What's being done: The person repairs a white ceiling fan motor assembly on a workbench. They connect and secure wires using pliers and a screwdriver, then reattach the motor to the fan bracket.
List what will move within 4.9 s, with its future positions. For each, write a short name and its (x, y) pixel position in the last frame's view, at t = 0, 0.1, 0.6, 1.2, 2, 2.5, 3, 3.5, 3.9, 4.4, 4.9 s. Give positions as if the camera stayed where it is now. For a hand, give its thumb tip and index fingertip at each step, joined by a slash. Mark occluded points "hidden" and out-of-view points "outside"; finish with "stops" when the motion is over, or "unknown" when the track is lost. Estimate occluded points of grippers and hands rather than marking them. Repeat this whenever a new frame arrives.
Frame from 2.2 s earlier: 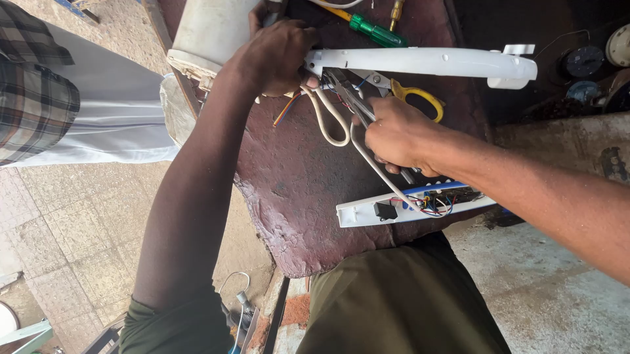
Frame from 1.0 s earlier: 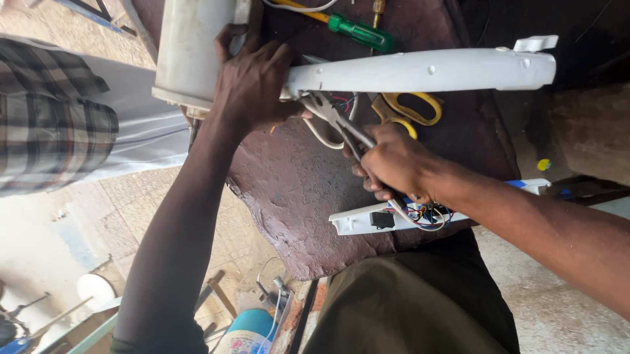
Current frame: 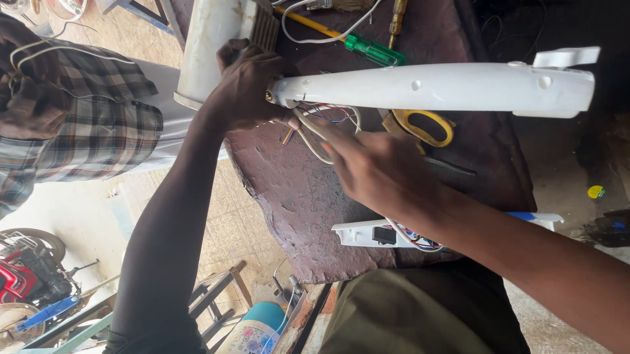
white fan motor with stand column: (330, 88) (333, 87) (347, 76) (344, 74) (342, 74) (340, 75) (340, 86) (347, 86) (340, 83) (344, 88) (337, 100)
looped beige motor cable with coloured wires: (311, 138) (308, 135) (319, 132) (322, 135) (319, 137) (322, 134) (320, 143) (314, 149) (327, 133) (299, 122) (302, 128)
left hand: (293, 127)/(294, 78) (295, 126)/(296, 77) (309, 115)/(310, 64) (305, 117)/(305, 62) (305, 119)/(305, 63) (302, 120)/(305, 60) (303, 128)/(305, 71) (312, 124)/(319, 71) (338, 154)/(314, 136) (280, 137)/(293, 130) (285, 133)/(294, 127)
right hand: (334, 153)/(321, 124) (307, 129)/(306, 102) (306, 102)/(308, 97) (313, 87)/(309, 85) (306, 102)/(311, 89) (325, 100)/(326, 99) (304, 119)/(315, 94) (314, 126)/(322, 101) (328, 105)/(335, 98) (342, 111)/(347, 106) (337, 118)/(343, 113)

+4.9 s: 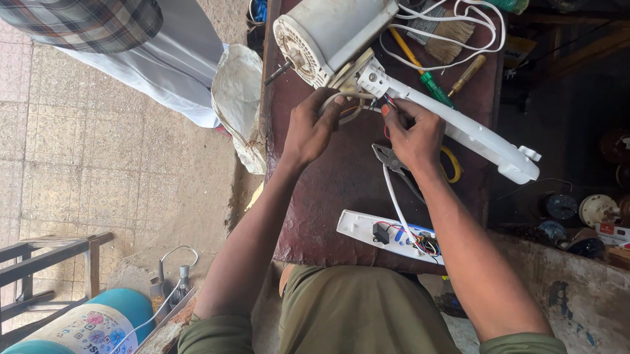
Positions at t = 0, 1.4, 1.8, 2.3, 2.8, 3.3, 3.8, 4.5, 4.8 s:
looped beige motor cable with coloured wires: (348, 102) (346, 108) (359, 114) (359, 109) (359, 112) (361, 107) (358, 110) (355, 127) (357, 129)
left hand: (340, 100)/(341, 98) (329, 103)/(328, 96) (356, 129)/(371, 97) (348, 132)/(374, 97) (347, 124)/(374, 99) (353, 132)/(361, 106) (353, 117)/(354, 105) (345, 122)/(347, 119) (344, 130)/(351, 129)
right hand: (386, 108)/(390, 106) (414, 131)/(418, 133) (412, 128)/(416, 133) (413, 126)/(419, 131) (415, 134)/(419, 138) (395, 137)/(402, 121) (391, 112)/(393, 113) (387, 107)/(390, 109) (386, 104)/(390, 104)

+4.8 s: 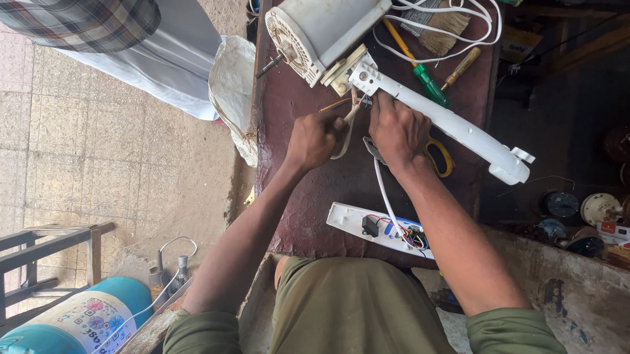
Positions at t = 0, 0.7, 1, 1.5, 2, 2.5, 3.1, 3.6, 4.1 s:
looped beige motor cable with coloured wires: (348, 122) (360, 94) (360, 93) (358, 94) (358, 97) (357, 98) (361, 97) (351, 95) (358, 96)
left hand: (335, 122)/(342, 121) (363, 107)/(358, 89) (355, 103)/(357, 89) (348, 103)/(348, 92) (341, 108)/(351, 86) (349, 118)/(349, 92) (365, 106)/(350, 98) (357, 118)/(361, 104) (358, 114)/(356, 96)
right hand: (378, 98)/(382, 97) (379, 100)/(382, 96) (382, 103)/(386, 104) (388, 108)/(391, 107) (376, 100)/(379, 95) (381, 104)/(383, 106) (382, 108)/(384, 112) (378, 109)/(383, 88) (379, 103)/(383, 103)

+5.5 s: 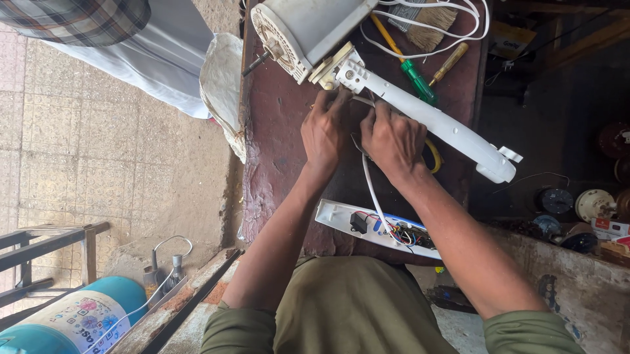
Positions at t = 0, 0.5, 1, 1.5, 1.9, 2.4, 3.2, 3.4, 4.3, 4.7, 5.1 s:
white fan motor with stand column: (380, 88) (380, 88) (380, 88) (380, 88) (402, 66) (399, 60) (414, 41) (409, 41) (415, 39) stops
looped beige motor cable with coloured wires: (349, 96) hidden hidden hidden (378, 75) (386, 56) (403, 25) (403, 17) outside (430, 17) (435, 15)
left hand: (349, 106)/(351, 91) (353, 107)/(352, 89) (351, 110)/(357, 91) (350, 97)/(352, 84) (361, 85)/(367, 70) (362, 72)/(365, 60) (367, 63)/(365, 46) (363, 64)/(365, 46) (386, 61)/(389, 49) (368, 68)/(367, 55) (371, 78)/(375, 58)
right hand: (370, 112)/(378, 111) (368, 101)/(370, 87) (371, 107)/(370, 96) (370, 100)/(372, 92) (386, 92)/(390, 88) (445, 96)/(424, 56) (471, 67)/(423, 38) (464, 76)/(431, 42) (453, 81)/(437, 49) (452, 81)/(435, 40) (448, 79)/(428, 43)

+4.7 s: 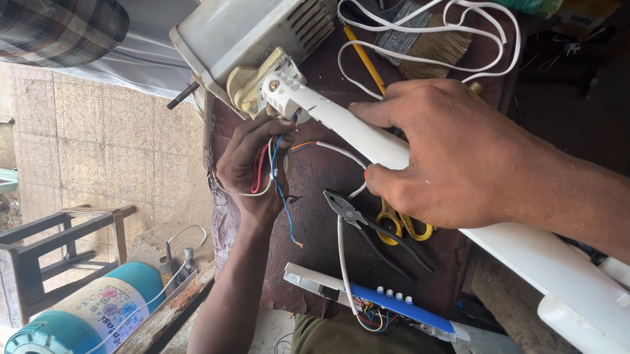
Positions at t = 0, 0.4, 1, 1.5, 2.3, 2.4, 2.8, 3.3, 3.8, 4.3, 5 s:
white fan motor with stand column: (327, 114) (329, 111) (345, 118) (346, 109) (333, 120) (330, 118) (335, 122) (342, 117) (334, 121) (338, 128) (349, 130)
looped beige motor cable with coloured wires: (281, 138) (293, 132) (264, 173) (264, 173) (279, 140) (280, 144) (292, 151) (315, 132) (293, 149) (272, 167) (261, 191)
left hand: (291, 136)/(287, 123) (299, 146)/(296, 128) (314, 141)/(294, 96) (324, 122)/(319, 65) (312, 122)/(307, 100) (315, 120)/(310, 100) (308, 140)/(313, 121) (318, 133)/(315, 117) (310, 140)/(305, 122) (311, 156)/(316, 139) (294, 164)/(288, 148)
right hand: (372, 176)/(367, 112) (368, 173)/(359, 115) (380, 195)/(369, 117) (386, 195)/(363, 111) (355, 219)/(341, 125) (355, 216)/(339, 126) (365, 204)/(350, 131) (364, 197)/(347, 126) (368, 203)/(350, 124) (375, 176)/(372, 116) (319, 139)/(325, 123)

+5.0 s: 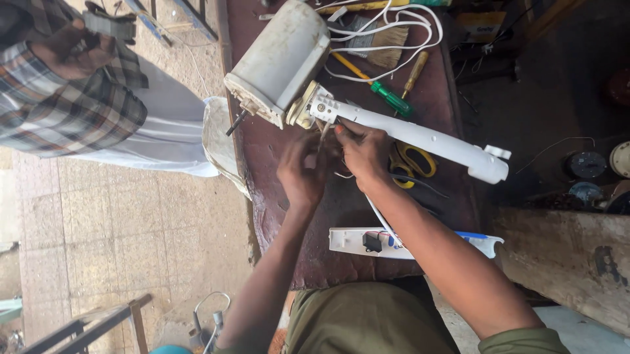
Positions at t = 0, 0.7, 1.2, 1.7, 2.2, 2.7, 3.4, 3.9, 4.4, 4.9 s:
white fan motor with stand column: (356, 116) (358, 109) (358, 110) (355, 112) (356, 106) (349, 106) (339, 118) (337, 119) (337, 113) (337, 111)
looped beige motor cable with coloured wires: (323, 133) (349, 121) (361, 114) (356, 115) (351, 121) (346, 128) (345, 124) (349, 125) (353, 121) (355, 116)
left hand: (324, 145)/(318, 132) (327, 129)/(323, 116) (327, 123)/(326, 117) (325, 132)/(319, 125) (330, 120)/(324, 106) (314, 115)/(322, 76) (307, 127)/(312, 93) (311, 127)/(306, 92) (312, 124)/(305, 88) (314, 121)/(307, 88)
right hand: (336, 128)/(337, 118) (345, 129)/(342, 114) (346, 136)/(332, 116) (346, 139)/(329, 122) (342, 127)/(332, 112) (335, 128)/(325, 111) (335, 142)/(329, 130) (337, 131)/(331, 104) (341, 139)/(336, 108) (344, 132)/(342, 113)

